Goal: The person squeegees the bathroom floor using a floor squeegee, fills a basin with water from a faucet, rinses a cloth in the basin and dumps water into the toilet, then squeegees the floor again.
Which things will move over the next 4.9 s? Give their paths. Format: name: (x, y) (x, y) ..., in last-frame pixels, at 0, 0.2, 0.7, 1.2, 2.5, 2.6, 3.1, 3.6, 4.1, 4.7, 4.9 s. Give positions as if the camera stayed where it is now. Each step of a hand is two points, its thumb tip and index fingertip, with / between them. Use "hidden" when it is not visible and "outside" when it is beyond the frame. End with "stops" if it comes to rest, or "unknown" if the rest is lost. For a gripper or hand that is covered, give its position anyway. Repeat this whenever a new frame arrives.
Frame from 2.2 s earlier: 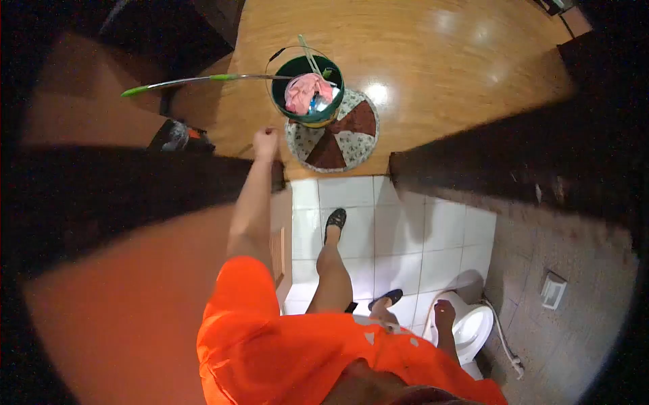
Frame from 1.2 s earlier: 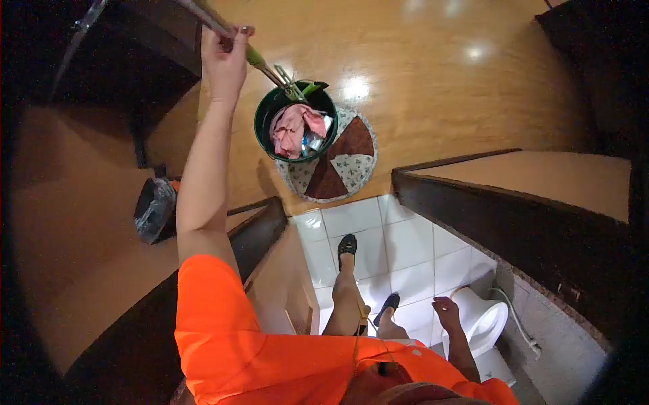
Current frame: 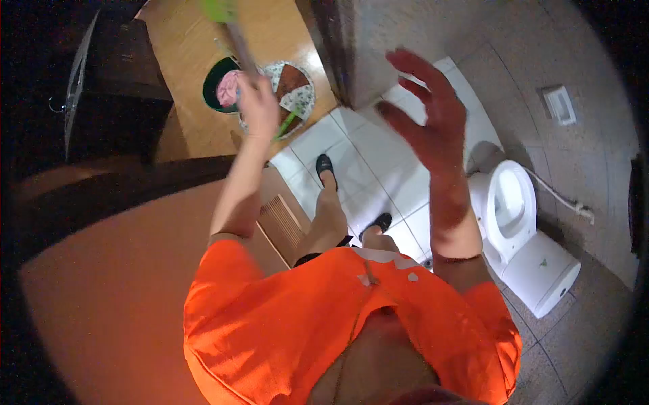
green floor squeegee with metal handle: (255, 81) (414, 197) (414, 172) (424, 210) (467, 321) (471, 317) (455, 208) (473, 299) (466, 335) (477, 308) (476, 288)
left hand: (263, 77)/(257, 80) (380, 163)/(377, 156) (385, 170)/(379, 169) (395, 199)/(389, 198) (442, 321)/(441, 319) (446, 314)/(444, 312) (416, 179)/(415, 177) (441, 276)/(438, 275) (440, 320)/(438, 315) (446, 266)/(448, 264) (447, 244)/(447, 239)
right hand: (387, 103)/(400, 61) (449, 180)/(478, 154) (424, 216)/(425, 217) (429, 247)/(427, 246) (467, 367)/(463, 369) (471, 363)/(467, 363) (447, 234)/(450, 236) (463, 333)/(459, 336) (452, 368)/(449, 369) (464, 325)/(463, 327) (466, 301)/(465, 302)

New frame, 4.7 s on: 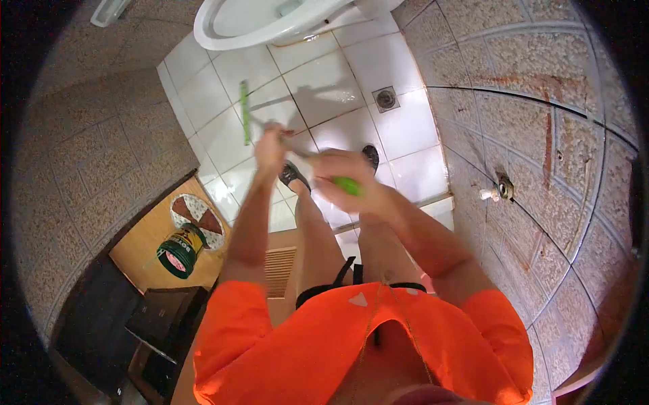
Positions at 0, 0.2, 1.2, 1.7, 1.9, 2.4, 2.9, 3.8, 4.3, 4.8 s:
green floor squeegee with metal handle: (286, 143) (263, 129) (435, 160) (273, 136) (164, 127) (132, 99) (183, 105) (210, 82) (182, 53) (229, 116)
left hand: (290, 138)/(290, 132) (271, 123)/(267, 123) (432, 162)/(431, 160) (297, 131)/(301, 126) (184, 120)/(186, 115) (145, 96)/(147, 92) (201, 109)/(202, 108) (232, 88)/(232, 86) (201, 55)/(203, 52) (247, 132)/(251, 123)
right hand: (324, 185)/(332, 185) (287, 155)/(292, 155) (508, 244)/(504, 249) (317, 190)/(329, 194) (159, 148)/(161, 146) (121, 118)/(122, 114) (189, 122)/(188, 128) (219, 124)/(221, 124) (171, 84)/(172, 81) (222, 169)/(226, 173)

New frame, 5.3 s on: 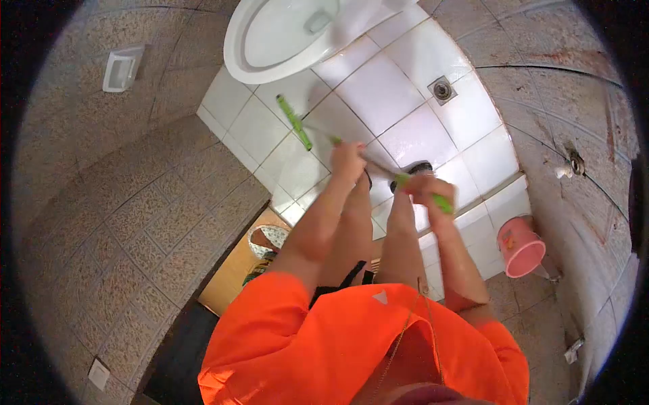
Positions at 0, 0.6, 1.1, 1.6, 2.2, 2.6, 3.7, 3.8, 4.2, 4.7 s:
green floor squeegee with metal handle: (359, 156) (506, 179) (364, 204) (511, 191) (473, 130) (517, 178) (504, 176) (502, 179) (490, 212) (458, 191)
left hand: (362, 155)/(361, 148) (496, 179)/(492, 177) (356, 199)/(353, 197) (497, 184)/(497, 183) (445, 122)/(445, 120) (495, 170)/(495, 167) (485, 165)/(483, 162) (483, 168)/(480, 166) (465, 197)/(465, 193) (441, 175)/(437, 170)
right hand: (414, 200)/(414, 200) (560, 270)/(554, 276) (417, 240)/(413, 229) (572, 259)/(569, 263) (528, 193)/(525, 193) (563, 255)/(557, 260) (522, 255)/(519, 258) (517, 260)/(514, 264) (493, 304)/(489, 309) (467, 279)/(467, 283)

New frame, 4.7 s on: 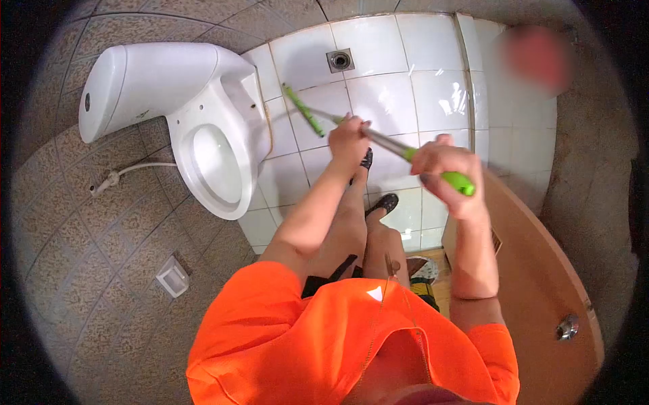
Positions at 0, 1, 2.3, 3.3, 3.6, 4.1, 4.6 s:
green floor squeegee with metal handle: (361, 130) (381, 278) (384, 304) (363, 203) (339, 179) (365, 266) (356, 277)
left hand: (366, 126)/(361, 127) (381, 288)/(381, 285) (377, 303)/(377, 301) (345, 194)/(348, 188) (325, 169)/(327, 164) (363, 241)/(368, 235) (352, 275)/(357, 270)
right hand: (423, 183)/(433, 184) (408, 350)/(401, 352) (375, 378)/(372, 373) (273, 189)/(285, 207) (227, 177)/(241, 198) (341, 342)/(347, 338) (364, 354)/(360, 350)

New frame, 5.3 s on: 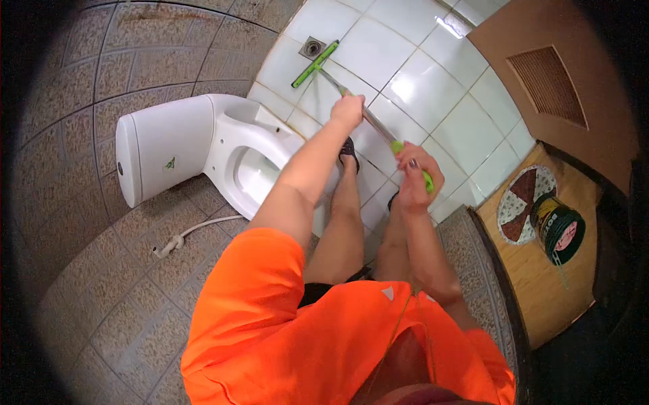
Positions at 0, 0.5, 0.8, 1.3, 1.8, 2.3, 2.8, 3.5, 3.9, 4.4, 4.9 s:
green floor squeegee with metal handle: (357, 105) (450, 188) (384, 140) (287, 83) (278, 64) (297, 55) (284, 41) (426, 180) (384, 165) (417, 151) (458, 165)
left hand: (362, 109)/(360, 106) (453, 201)/(453, 197) (390, 148)/(390, 144) (306, 90)/(307, 89) (304, 73)/(299, 77) (327, 68)/(322, 70) (297, 54)/(300, 52) (429, 195)/(429, 191) (389, 175)/(386, 174) (423, 157)/(422, 160) (461, 176)/(460, 173)
right hand: (415, 167)/(411, 164) (518, 296)/(512, 294) (454, 226)/(451, 220) (307, 115)/(313, 114) (303, 55)/(304, 62) (328, 52)/(334, 64) (291, 69)/(292, 69) (494, 283)/(488, 283) (443, 246)/(438, 242) (484, 239)/(481, 230) (523, 260)/(516, 258)

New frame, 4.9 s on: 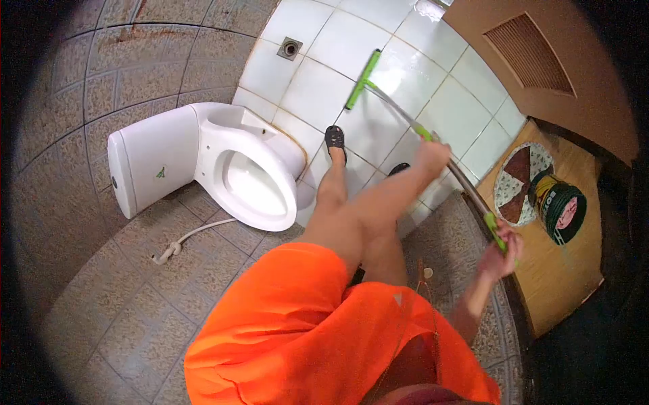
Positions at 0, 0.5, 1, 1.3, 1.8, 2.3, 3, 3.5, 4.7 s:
green floor squeegee with metal handle: (434, 145) (360, 105) (260, 40) (257, 45) (235, 64) (244, 48) (350, 97) (290, 72) (265, 164)
left hand: (442, 157)/(440, 154) (373, 113)/(370, 111) (283, 48)/(286, 46) (275, 53)/(279, 51) (270, 73)/(267, 73) (280, 50)/(279, 57) (373, 117)/(374, 115) (321, 91)/(319, 90) (168, 248)/(170, 252)
right hand: (513, 240)/(505, 238) (441, 174)/(430, 175) (271, 60)/(271, 58) (266, 64)/(267, 65) (228, 73)/(237, 74) (229, 30)/(242, 31) (465, 147)/(453, 164) (344, 96)/(337, 111) (240, 114)/(256, 128)

